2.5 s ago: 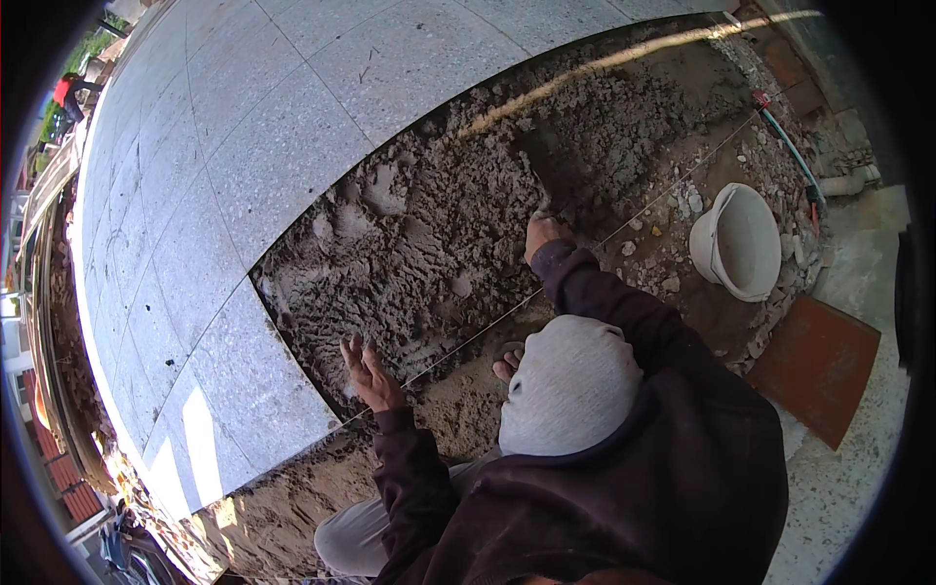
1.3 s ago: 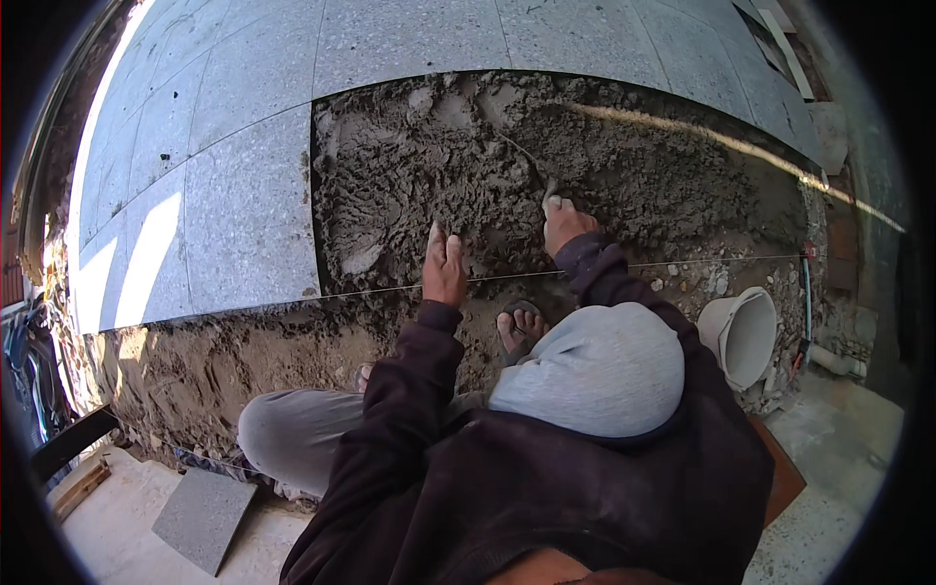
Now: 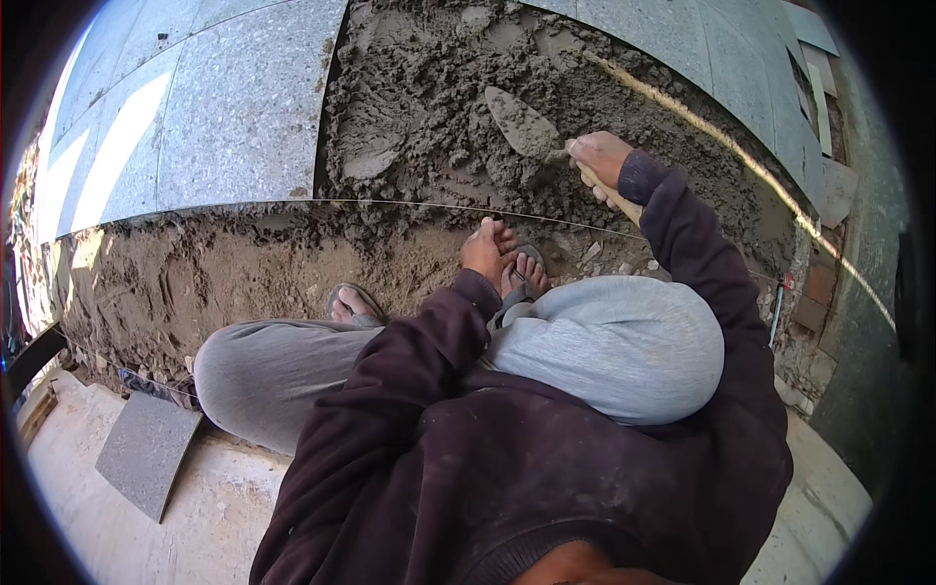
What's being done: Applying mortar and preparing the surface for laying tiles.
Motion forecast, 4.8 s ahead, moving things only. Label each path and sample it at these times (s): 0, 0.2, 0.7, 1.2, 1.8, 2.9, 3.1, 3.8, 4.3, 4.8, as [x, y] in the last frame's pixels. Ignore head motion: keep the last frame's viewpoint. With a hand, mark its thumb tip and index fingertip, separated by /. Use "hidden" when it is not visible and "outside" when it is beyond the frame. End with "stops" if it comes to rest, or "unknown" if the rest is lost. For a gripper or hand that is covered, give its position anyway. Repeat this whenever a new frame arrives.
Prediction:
pointed trowel with wooden handle: [538, 139] [554, 174] [534, 192] [566, 135] [478, 202] [517, 129] [494, 83] [466, 180] [557, 188] [626, 163]
left hand: [483, 215]/[498, 218] [477, 214]/[496, 220] [477, 208]/[509, 210] [450, 219]/[483, 218] [405, 198]/[437, 197] [396, 198]/[439, 199] [388, 197]/[436, 198] [385, 203]/[433, 198] [382, 195]/[424, 211] [390, 201]/[409, 210]
right hand: [577, 148]/[584, 168] [581, 193]/[595, 199] [576, 196]/[589, 198] [589, 148]/[599, 172] [503, 201]/[518, 218] [540, 134]/[550, 155] [502, 80]/[507, 101] [498, 186]/[512, 177] [594, 202]/[600, 191] [652, 204]/[657, 195]

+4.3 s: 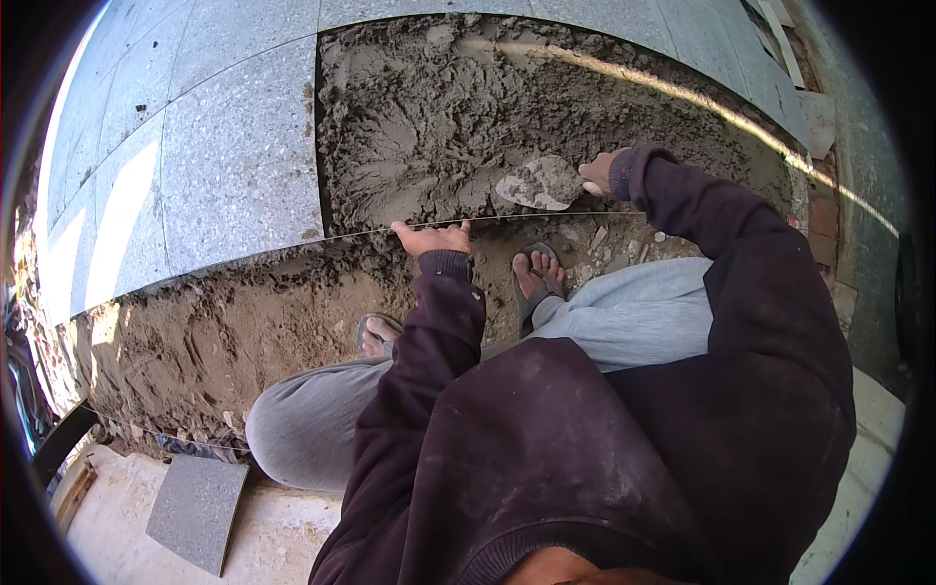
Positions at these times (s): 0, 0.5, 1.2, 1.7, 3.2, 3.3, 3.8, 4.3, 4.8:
pointed trowel with wooden handle: [553, 183] [612, 144] [667, 107] [629, 111] [600, 68] [593, 68] [578, 64] [589, 63] [581, 140]
left hand: [390, 223]/[431, 231] [397, 227]/[417, 233] [154, 312]/[142, 299] [224, 262]/[187, 233] [254, 285]/[234, 247] [260, 283]/[239, 242] [298, 257]/[286, 214] [255, 296]/[246, 269] [316, 238]/[315, 192]
right hand: [590, 188]/[593, 177] [644, 178]/[648, 168] [655, 130]/[660, 129] [618, 138]/[622, 133] [596, 113]/[597, 103] [591, 120]/[591, 105] [591, 127]/[596, 107] [614, 104]/[609, 94] [579, 189]/[583, 173]

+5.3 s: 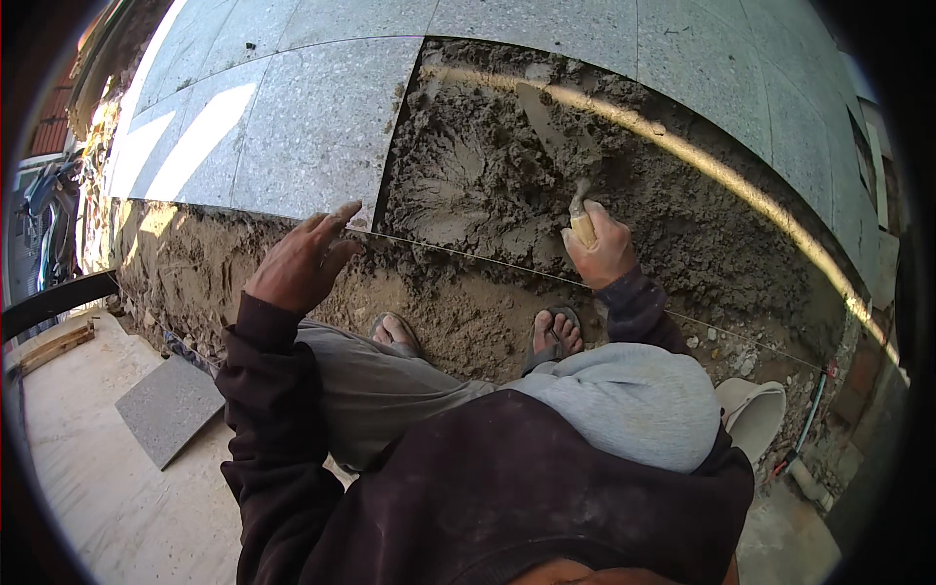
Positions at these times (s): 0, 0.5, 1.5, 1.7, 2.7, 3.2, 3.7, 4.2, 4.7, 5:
pointed trowel with wooden handle: [576, 161] [680, 205] [526, 170] [511, 95] [477, 101] [470, 76] [483, 77] [473, 62] [447, 144] [435, 207]
left hand: [353, 248]/[356, 204] [327, 275]/[333, 227] [348, 283]/[352, 236] [350, 291]/[362, 242] unknown
right hand: [572, 232]/[587, 205] [642, 264]/[660, 253] [575, 190]/[583, 175] [539, 116]/[544, 106] [508, 106]/[521, 100] [490, 82]/[510, 82] [515, 79]/[535, 76] [497, 65]/[517, 61] [461, 155]/[485, 170] [454, 222]/[481, 228]

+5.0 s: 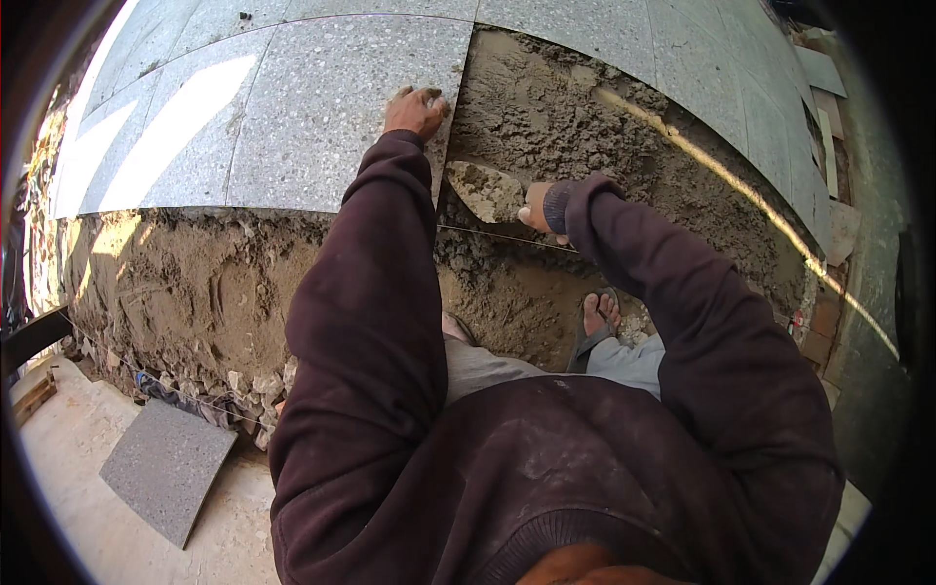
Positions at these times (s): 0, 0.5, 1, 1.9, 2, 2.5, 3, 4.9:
pointed trowel with wooden handle: [497, 197] [653, 174] [539, 153] [566, 210] [525, 213] [662, 251] [504, 134] [521, 175]
left hand: [442, 100]/[436, 93] [446, 118]/[440, 92] [448, 119]/[441, 97] [450, 118]/[443, 97] [448, 116]/[440, 95] [460, 113]/[454, 92] [448, 117]/[444, 97] [403, 104]/[400, 79]
right hand: [523, 212]/[545, 218] [665, 195]/[666, 215] [552, 170]/[555, 185] [576, 233]/[575, 239] [537, 241]/[544, 239] [668, 281]/[677, 283] [521, 161]/[520, 165] [567, 204]/[549, 184]

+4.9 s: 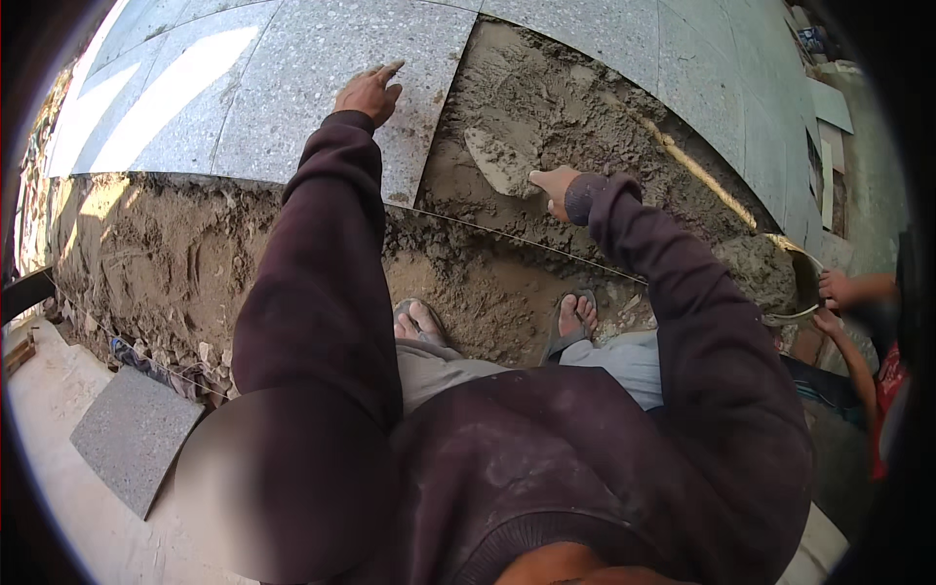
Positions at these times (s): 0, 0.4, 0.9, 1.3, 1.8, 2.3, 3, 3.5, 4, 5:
pointed trowel with wooden handle: [507, 168] [530, 223] [664, 189] [641, 136] [607, 227] [685, 226] [519, 54] [658, 123] [656, 143] [540, 68]
left hand: [396, 87]/[397, 62] [420, 69]/[428, 40] [370, 72]/[375, 37] [384, 166]/[402, 84] [552, 257]/[600, 201] [553, 247]/[583, 184] [496, 236]/[496, 182] [550, 224]/[575, 184] [541, 263]/[571, 209] [577, 251]/[597, 214]
right hand: [551, 202]/[536, 181] [568, 230]/[564, 223] [686, 208]/[684, 197] [660, 162]/[652, 147] [644, 253]/[636, 242] [674, 239]/[668, 241] [532, 81]/[534, 82] [659, 153]/[655, 160] [637, 151]/[642, 154] [569, 97]/[581, 98]

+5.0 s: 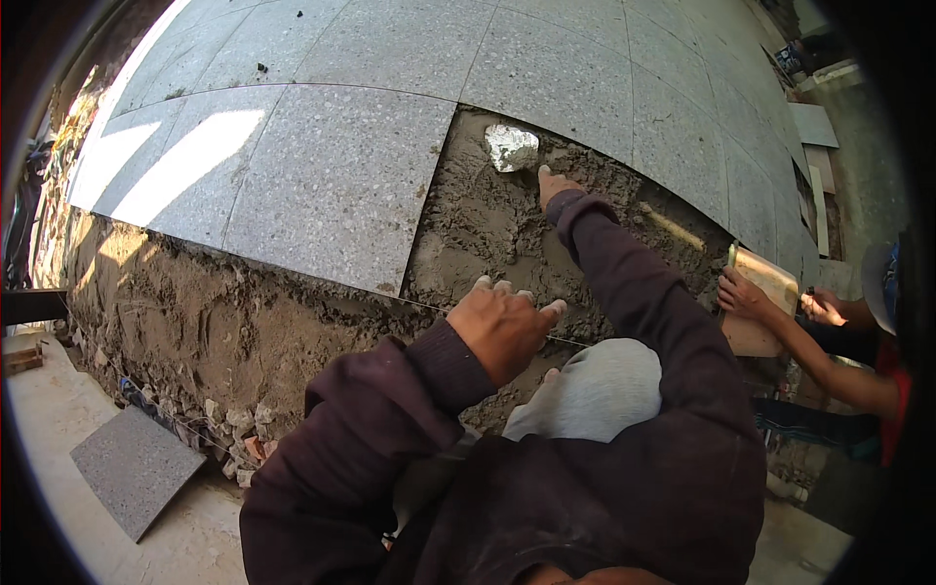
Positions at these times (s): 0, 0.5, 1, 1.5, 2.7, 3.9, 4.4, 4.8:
pointed trowel with wooden handle: [518, 152] [612, 203] [635, 202] [651, 270] [590, 278] [535, 294] [698, 340] [696, 334]
left hand: [533, 338]/[553, 301] [564, 342]/[585, 315] [559, 342]/[587, 309] [520, 322]/[545, 268] [511, 320]/[526, 270] [448, 259]/[437, 221] [461, 281]/[443, 280] [461, 288]/[461, 257]
right hand: [545, 179]/[558, 178] [634, 229]/[642, 242] [624, 241]/[631, 241] [625, 310]/[635, 309] [621, 294]/[623, 287] [563, 300]/[573, 304] [689, 375]/[694, 377] [687, 353]/[695, 353]

